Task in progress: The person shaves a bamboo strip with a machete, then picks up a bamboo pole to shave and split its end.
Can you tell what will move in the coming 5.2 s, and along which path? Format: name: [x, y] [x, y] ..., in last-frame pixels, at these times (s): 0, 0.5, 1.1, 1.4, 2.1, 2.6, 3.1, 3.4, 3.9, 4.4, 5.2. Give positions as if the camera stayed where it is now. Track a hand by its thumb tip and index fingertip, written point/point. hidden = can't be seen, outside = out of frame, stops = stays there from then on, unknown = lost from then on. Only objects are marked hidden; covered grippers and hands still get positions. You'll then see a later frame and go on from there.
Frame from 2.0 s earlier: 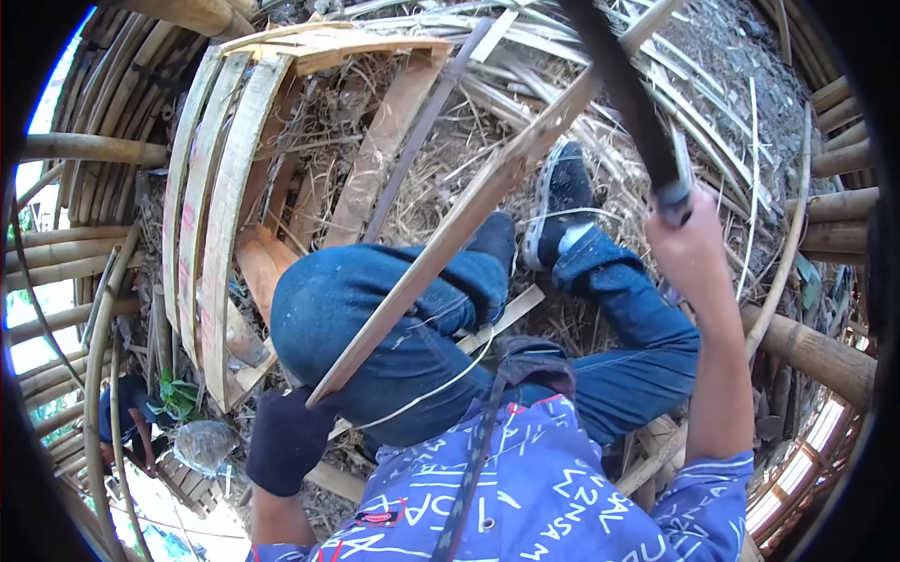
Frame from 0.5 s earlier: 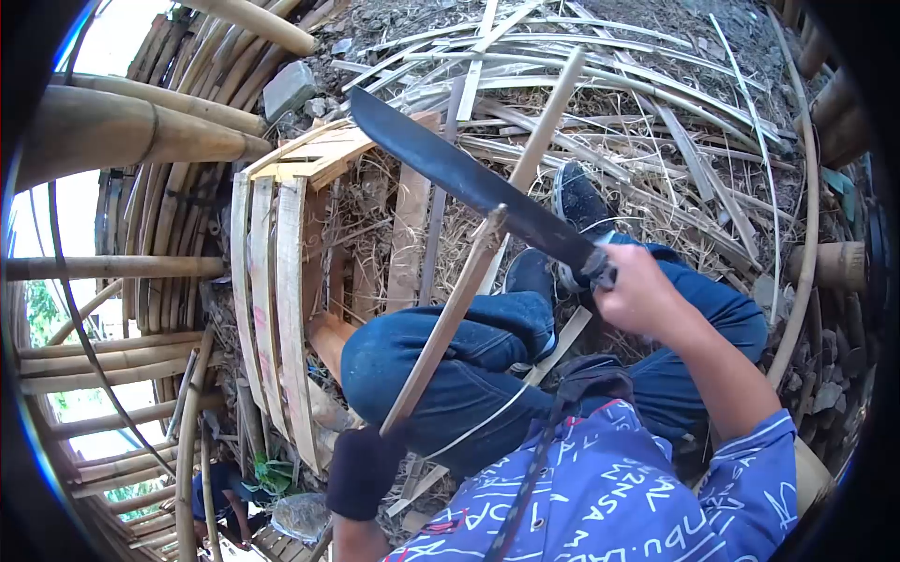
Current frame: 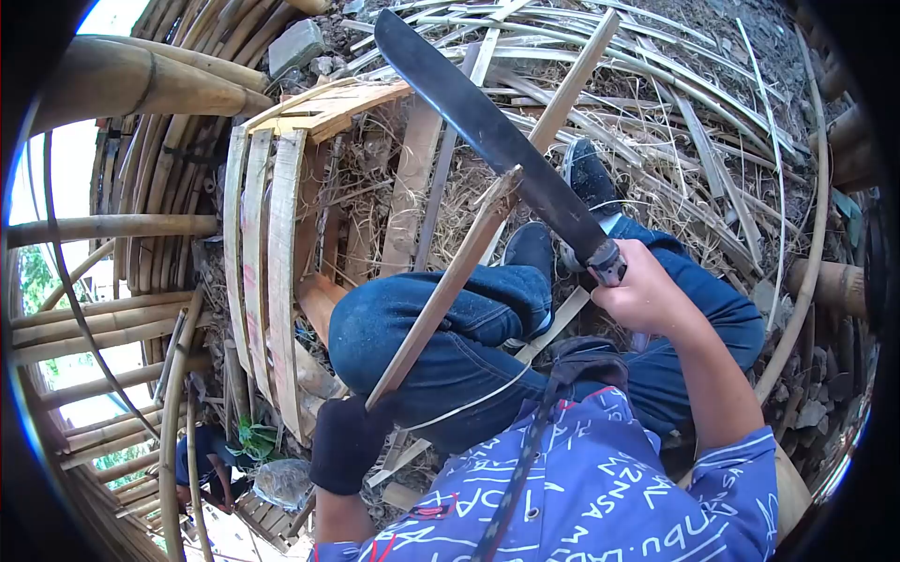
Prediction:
machete: [506, 152] [500, 149] [620, 97] [511, 175] [524, 137] [521, 159] [743, 81] [516, 159] [575, 191] [587, 176] [747, 159]
long bamboo strip: [453, 278] [449, 279] [461, 263] [450, 275] [451, 287] [439, 285] [441, 280] [435, 273] [442, 313] [448, 307] [345, 300]
left hand: [398, 395]/[383, 419] [394, 395]/[377, 412] [386, 411]/[378, 414] [379, 411]/[378, 411] [388, 408]/[378, 412] [384, 398]/[369, 412] [379, 393]/[365, 409] [378, 398]/[367, 412] [372, 400]/[363, 404] [386, 401]/[389, 389] [305, 391]/[291, 399]
right hand: [603, 286]/[597, 276] [584, 295]/[588, 278] [635, 234]/[647, 217] [608, 275]/[606, 261] [615, 287]/[602, 254] [605, 294]/[594, 260] [698, 184]/[712, 169] [611, 298]/[605, 260] [615, 366]/[618, 328] [596, 378]/[600, 340] [698, 301]/[715, 284]

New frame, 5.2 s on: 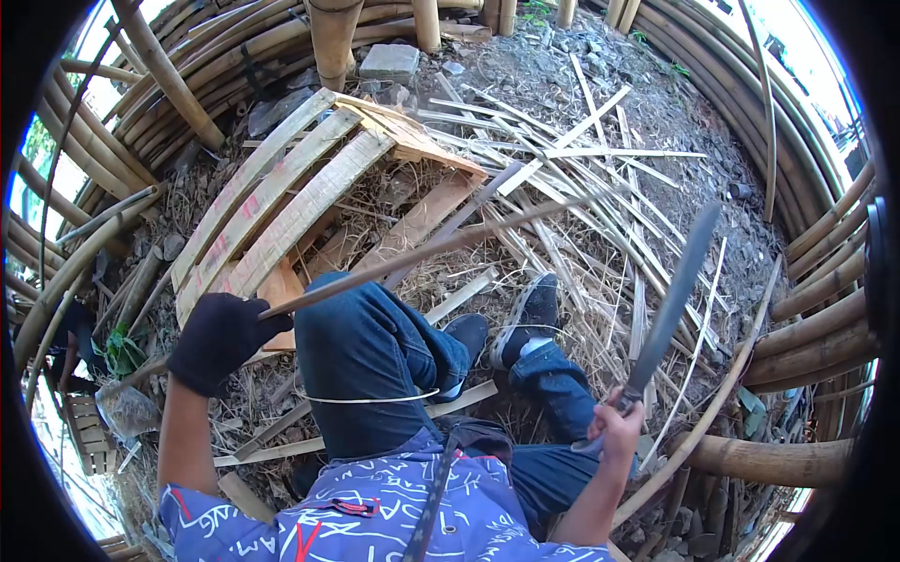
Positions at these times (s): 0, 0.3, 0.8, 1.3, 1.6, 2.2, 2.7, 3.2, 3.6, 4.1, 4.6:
machete: [667, 320] [719, 367] [731, 429] [725, 542] outside [688, 531] [667, 385] [659, 395] [624, 402] [617, 394] [561, 374]
long bamboo strip: [366, 275] [337, 323] [451, 294] [662, 330] [715, 349] [647, 237] [653, 253] [640, 284] [609, 271] [572, 289] [530, 324]
left hand: [283, 323]/[260, 323] [368, 342]/[330, 324] [513, 353]/[487, 324] [649, 344]/[624, 298] [699, 339]/[698, 298] [629, 145]/[637, 141] [649, 189]/[658, 178] [607, 291]/[601, 240] [585, 425]/[582, 431] [563, 349]/[558, 361] [499, 399]/[501, 408]
right hand: [598, 401]/[614, 394] [629, 419]/[643, 413] [651, 465]/[660, 459] [679, 513]/[675, 523] [671, 533]/[668, 542] [616, 522]/[622, 525] [603, 448]/[613, 451] [582, 438]/[591, 436] [562, 445]/[570, 447] [555, 457]/[563, 452] [522, 459]/[532, 444]

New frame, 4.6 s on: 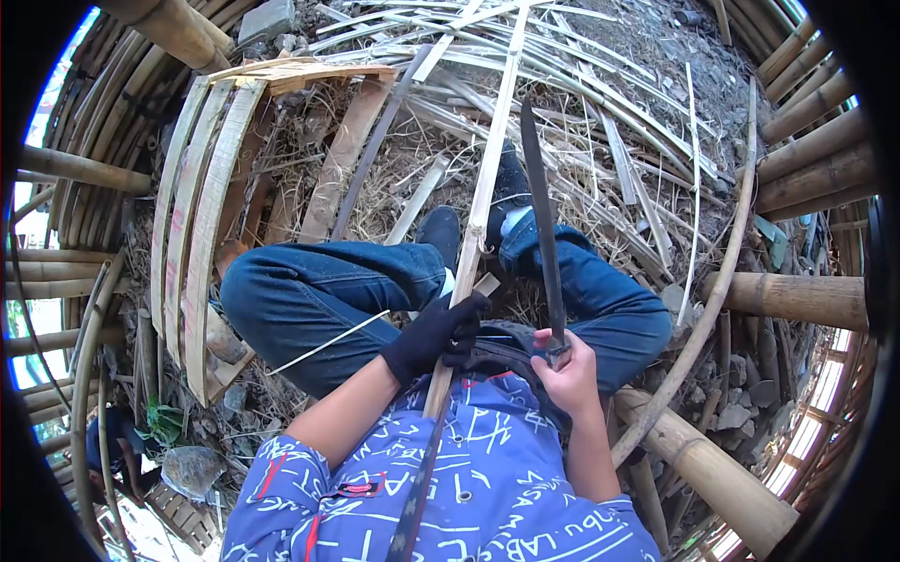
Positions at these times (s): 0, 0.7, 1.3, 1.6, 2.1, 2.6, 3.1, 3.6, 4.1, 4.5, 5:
machete: [546, 242] [455, 220] [497, 156] [499, 159] [503, 192] [501, 170] [584, 188] [494, 125] [485, 123] [502, 177] [515, 217]
long bamboo strip: [482, 197] [496, 172] [520, 146] [512, 142] [516, 151] [515, 148] [508, 147] [514, 137] [491, 130] [495, 143] [522, 191]
left hand: [480, 296]/[488, 305] [450, 268]/[444, 304] [481, 249]/[461, 283] [473, 238]/[457, 276] [479, 261]/[466, 291] [494, 295]/[476, 303] [488, 309]/[464, 298] [512, 277]/[485, 268] [499, 272]/[475, 268] [476, 293]/[447, 293] [469, 268]/[457, 297]
right hand: [537, 355]/[542, 334] [532, 306]/[538, 294] [570, 241]/[577, 232] [573, 238]/[580, 235] [537, 296]/[554, 302] [573, 240]/[581, 246] [575, 217]/[582, 225] [571, 222]/[577, 225] [557, 224]/[567, 228] [575, 252]/[584, 254] [511, 319]/[519, 322]

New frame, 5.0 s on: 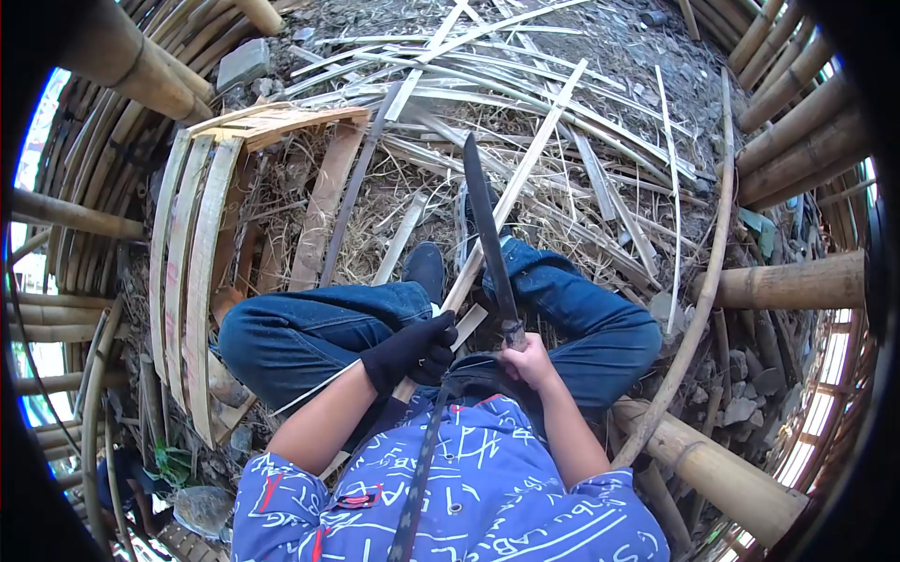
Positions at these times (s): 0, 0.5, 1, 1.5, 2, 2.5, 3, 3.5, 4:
machete: [492, 250] [505, 233] [510, 223] [434, 258] [489, 186] [488, 173] [407, 274] [528, 161] [400, 279]
long bamboo strip: [492, 228] [493, 231] [479, 248] [464, 277] [448, 272] [435, 269] [436, 273] [444, 278] [451, 271]
left hand: [448, 307]/[438, 336] [452, 310]/[456, 332] [440, 340]/[433, 354] [432, 363]/[420, 369] [390, 386]/[385, 397] [352, 415]/[348, 422] [366, 421]/[367, 414] [368, 429]/[370, 412] [378, 427]/[381, 410]
right hand: [496, 348]/[505, 351] [499, 340]/[505, 338] [520, 307]/[531, 306] [524, 290]/[530, 289] [556, 240]/[567, 240] [546, 233]/[553, 234] [503, 283]/[510, 273] [570, 201]/[578, 205] [496, 295]/[504, 291]

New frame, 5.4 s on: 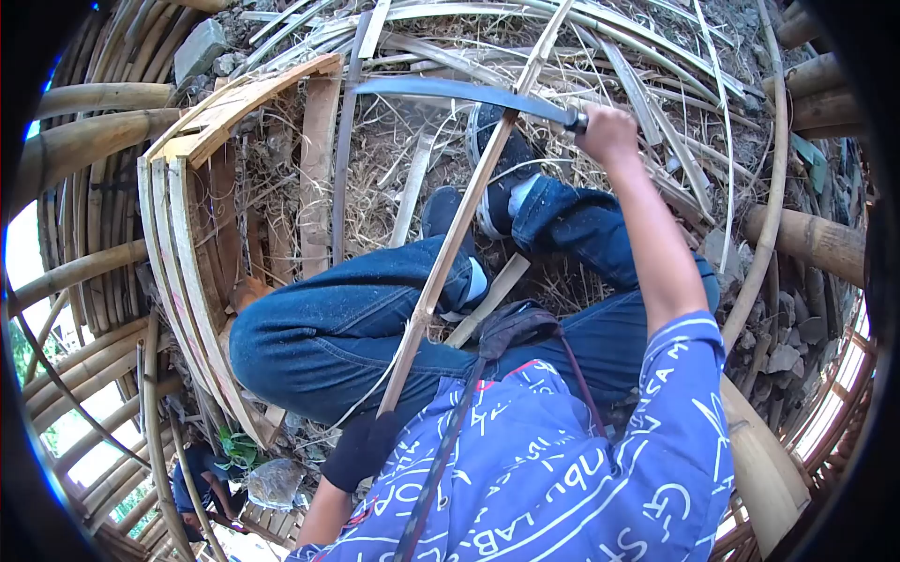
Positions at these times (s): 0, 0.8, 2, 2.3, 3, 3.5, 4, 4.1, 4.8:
machete: [485, 94] [516, 75] [401, 272] [539, 107] [375, 273] [386, 288] [484, 125] [469, 123] [452, 159]
long bamboo strip: [468, 208] [483, 193] [475, 244] [476, 244] [464, 242] [445, 274] [445, 277] [445, 275] [454, 258]
left hand: [393, 427]/[394, 423] [391, 421]/[399, 426] [411, 418]/[413, 404] [407, 422]/[410, 405] [400, 429]/[395, 421] [399, 412]/[403, 414] [398, 430]/[397, 413] [398, 425]/[397, 416] [400, 422]/[401, 413]
right hand: [581, 121]/[590, 116] [598, 137]/[599, 131] [516, 290]/[524, 285] [608, 180]/[620, 180] [487, 313]/[495, 305] [502, 282]/[510, 272] [562, 174]/[574, 168] [564, 160]/[578, 151] [527, 240]/[534, 244]

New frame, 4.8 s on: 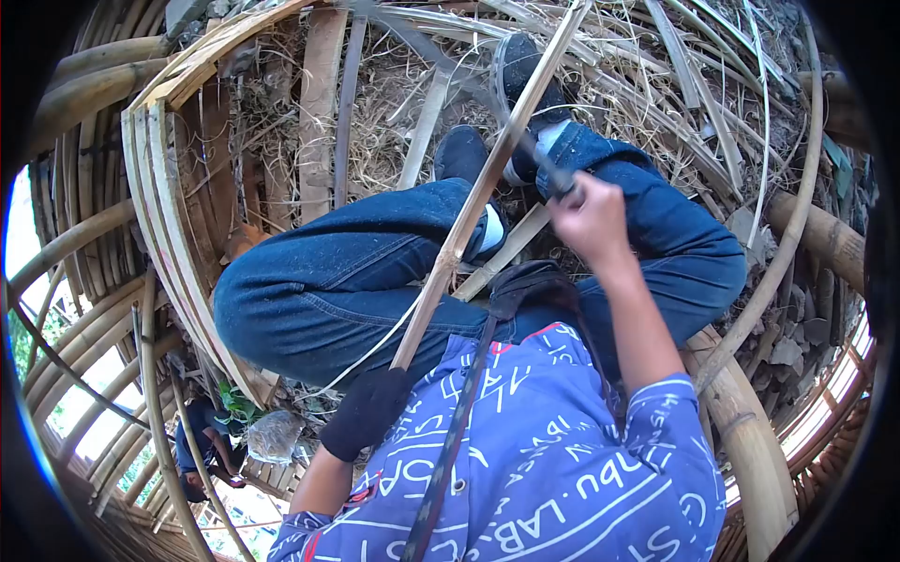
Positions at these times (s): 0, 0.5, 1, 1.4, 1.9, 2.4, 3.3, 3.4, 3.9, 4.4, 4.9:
machete: [478, 91] [390, 237] [568, 64] [517, 116] [427, 203] [424, 215] [441, 196] [437, 203] [424, 216] [601, 91] [443, 155]
long bamboo strip: [475, 204] [476, 207] [468, 242] [475, 221] [476, 222] [468, 226] [469, 235] [469, 237] [462, 242] [456, 236] [461, 210]
left hand: [407, 390]/[408, 381] [420, 381]/[419, 374] [420, 400]/[415, 390] [421, 391]/[424, 377] [424, 375]/[427, 374] [424, 387]/[427, 370] [426, 383]/[427, 368] [428, 386]/[429, 366] [426, 378]/[428, 359] [412, 390]/[412, 378] [415, 385]/[415, 369]
right hand: [560, 190]/[566, 195] [519, 242]/[532, 231] [600, 128]/[614, 133] [535, 222]/[553, 225] [553, 244]/[562, 240] [546, 264]/[557, 264] [554, 271]/[567, 267] [556, 275]/[566, 270] [560, 236]/[566, 227] [621, 112]/[634, 111] [572, 189]/[581, 186]

